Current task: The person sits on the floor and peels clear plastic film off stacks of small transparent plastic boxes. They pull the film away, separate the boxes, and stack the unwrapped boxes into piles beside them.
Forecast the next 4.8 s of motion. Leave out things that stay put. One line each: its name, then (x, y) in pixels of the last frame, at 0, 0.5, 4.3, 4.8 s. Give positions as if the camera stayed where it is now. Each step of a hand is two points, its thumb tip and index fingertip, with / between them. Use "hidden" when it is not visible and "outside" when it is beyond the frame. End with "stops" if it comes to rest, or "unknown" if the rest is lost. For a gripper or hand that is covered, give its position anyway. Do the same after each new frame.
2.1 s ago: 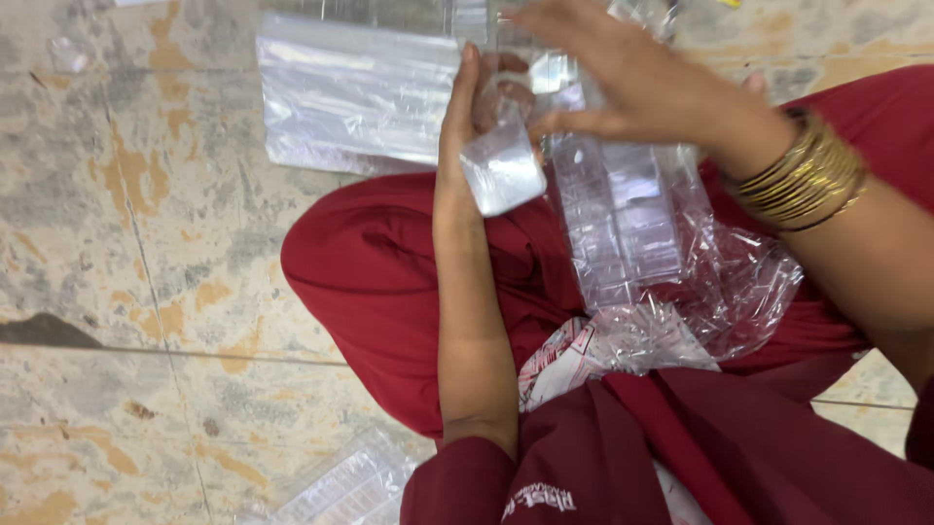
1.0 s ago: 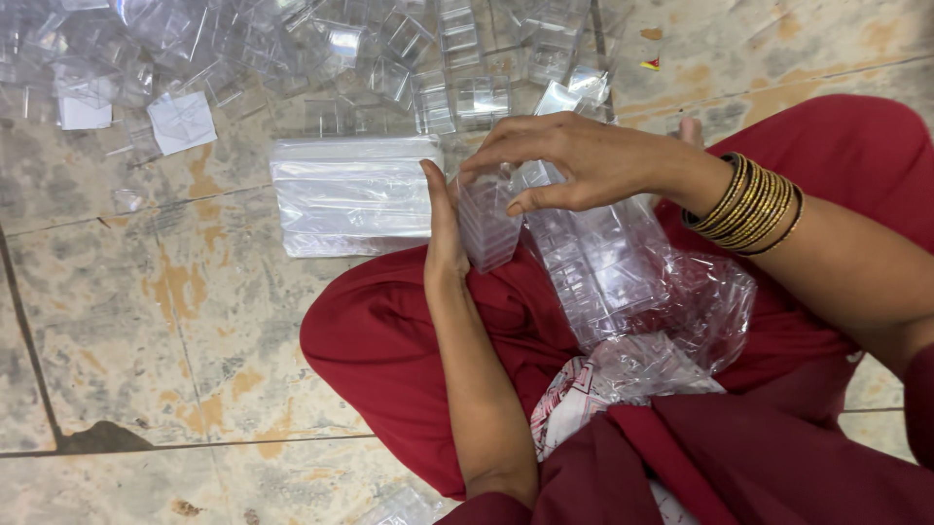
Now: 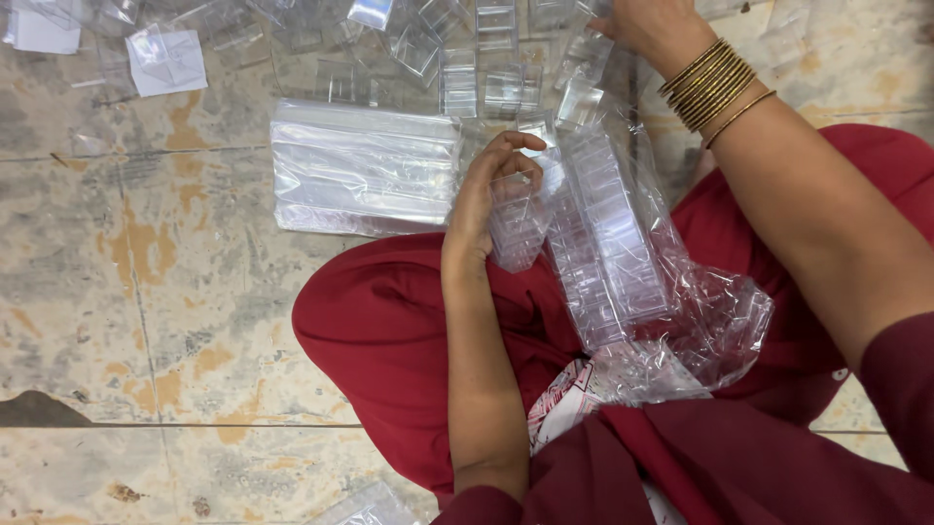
stack of clear plastic boxes: (518, 222) (519, 221) (500, 212) (505, 212)
left hand: (505, 143)/(541, 149) (492, 130)/(528, 126) (470, 132)/(516, 132) (482, 131)/(520, 127)

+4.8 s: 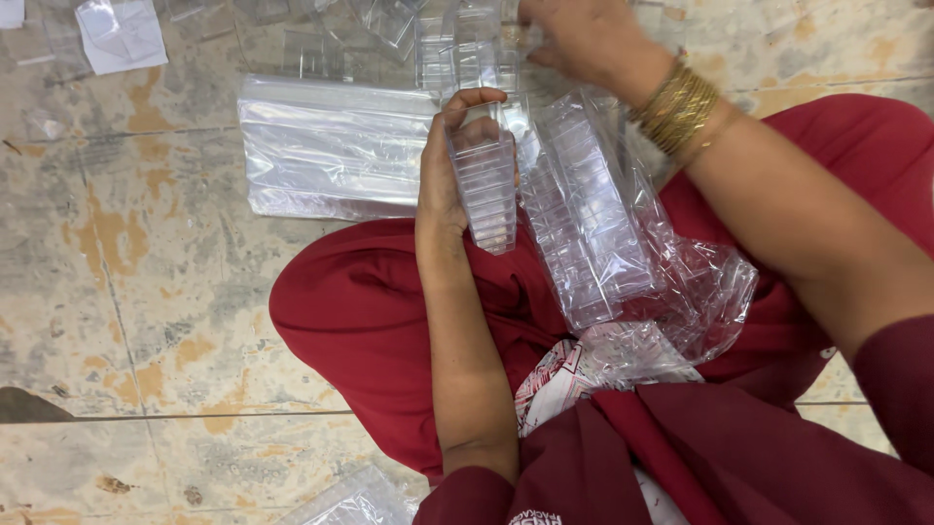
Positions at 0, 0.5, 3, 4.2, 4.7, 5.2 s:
stack of clear plastic boxes: (486, 187) (491, 179) (504, 175) (498, 163) (516, 163) (501, 143)
right hand: (532, 48)/(544, 27) (526, 91)/(510, 25) (567, 101)/(536, 36) unknown

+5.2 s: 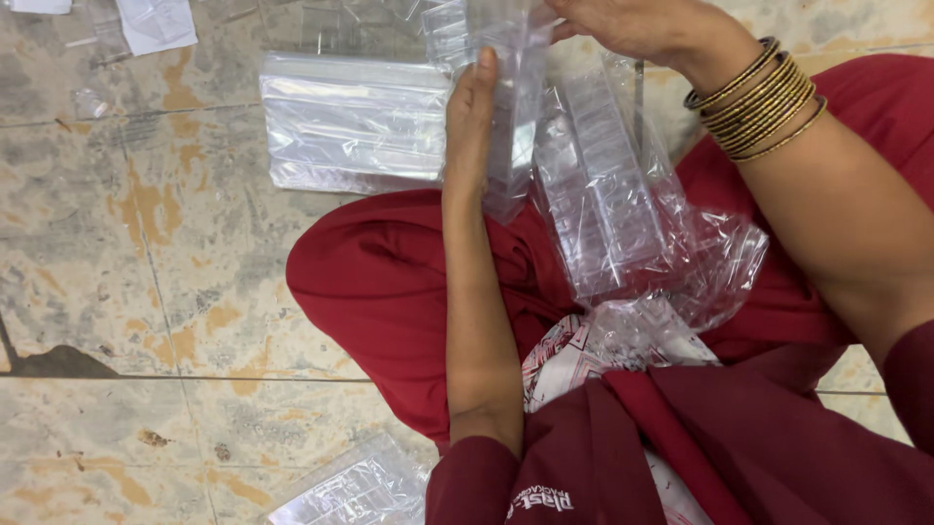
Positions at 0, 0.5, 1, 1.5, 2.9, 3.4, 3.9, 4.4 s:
stack of clear plastic boxes: (511, 114) (577, 65) (824, 282) (782, 308) (690, 169) (673, 171) hidden hidden
clear plastic bag of boxes: (625, 197) (625, 197) (600, 192) (617, 193) (669, 213) (670, 220) (661, 212) (628, 198)
left hand: (480, 60)/(497, 73) (516, 133)/(471, 64) (642, 216)/(638, 201) (809, 213)/(782, 200) (840, 302)/(899, 283) (857, 349)/(900, 346) (806, 410)/(817, 404) (620, 305)/(642, 288)
right hand: (535, 7)/outside (637, 121)/(636, 38) (928, 357)/(854, 258) (847, 351)/(800, 298) (803, 230)/(802, 242) (791, 223)/(808, 243) (894, 176)/(867, 115) (763, 217)/(753, 178)

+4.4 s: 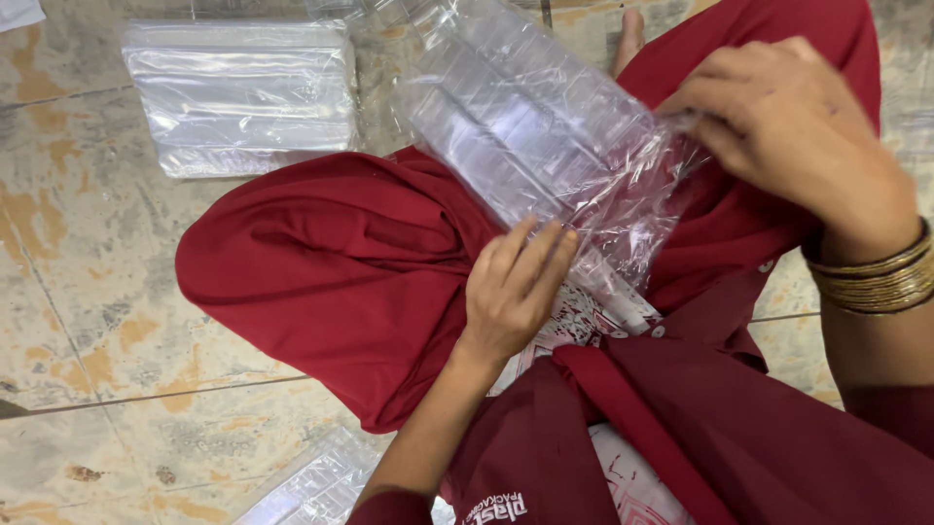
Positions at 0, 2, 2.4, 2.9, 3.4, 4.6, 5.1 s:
short stack of clear plastic boxes: hidden outside outside (373, 40) (367, 56) (349, 44) (398, 83)
left hand: (553, 253)/(569, 231) (427, 9)/outside (448, 27)/outside (339, 4)/outside (329, 31)/(366, 4) (300, 19)/outside outside
right hand: (683, 142)/(670, 103) outside outside unknown

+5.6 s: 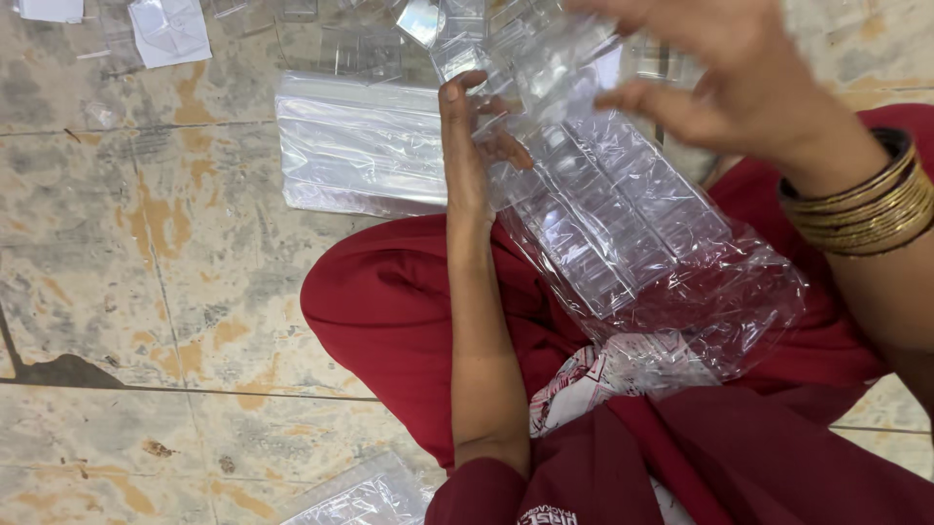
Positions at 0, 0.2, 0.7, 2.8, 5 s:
short stack of clear plastic boxes: (508, 163) (508, 157) (513, 168) (522, 181) (515, 195)
left hand: (450, 96)/(481, 78) (447, 99)/(481, 75) (467, 87)/(525, 73) (479, 93)/(533, 64) (478, 103)/(514, 78)
right hand: (569, 127)/(553, 42) (567, 181)/(522, 114) (556, 141)/(528, 56) unknown

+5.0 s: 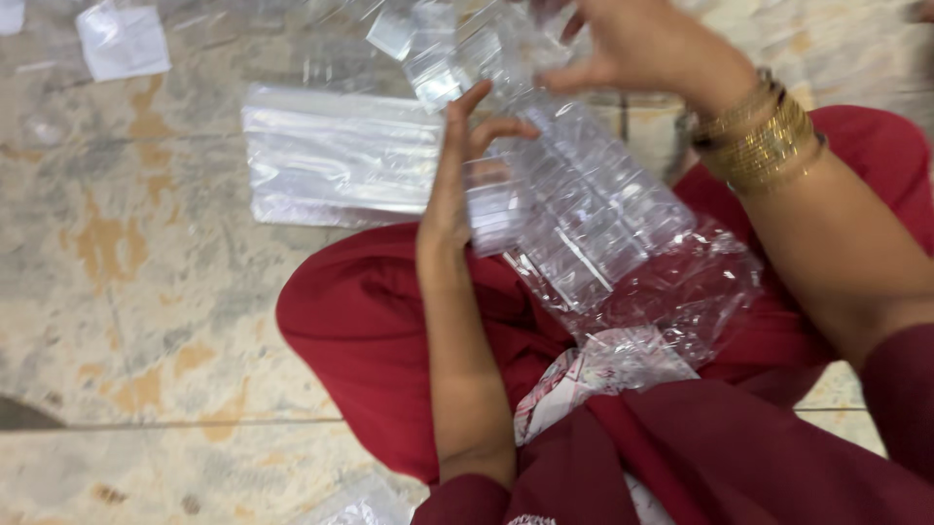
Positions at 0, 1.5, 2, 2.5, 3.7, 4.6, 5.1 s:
short stack of clear plastic boxes: (495, 201) (483, 215) (479, 204) (471, 204) (470, 199) (472, 214) (465, 203)
left hand: (457, 109)/(488, 87) (474, 131)/(506, 180) (428, 113)/(493, 163) (440, 111)/(511, 142) (414, 126)/(466, 117) (457, 141)/(495, 156) (433, 117)/(490, 107)

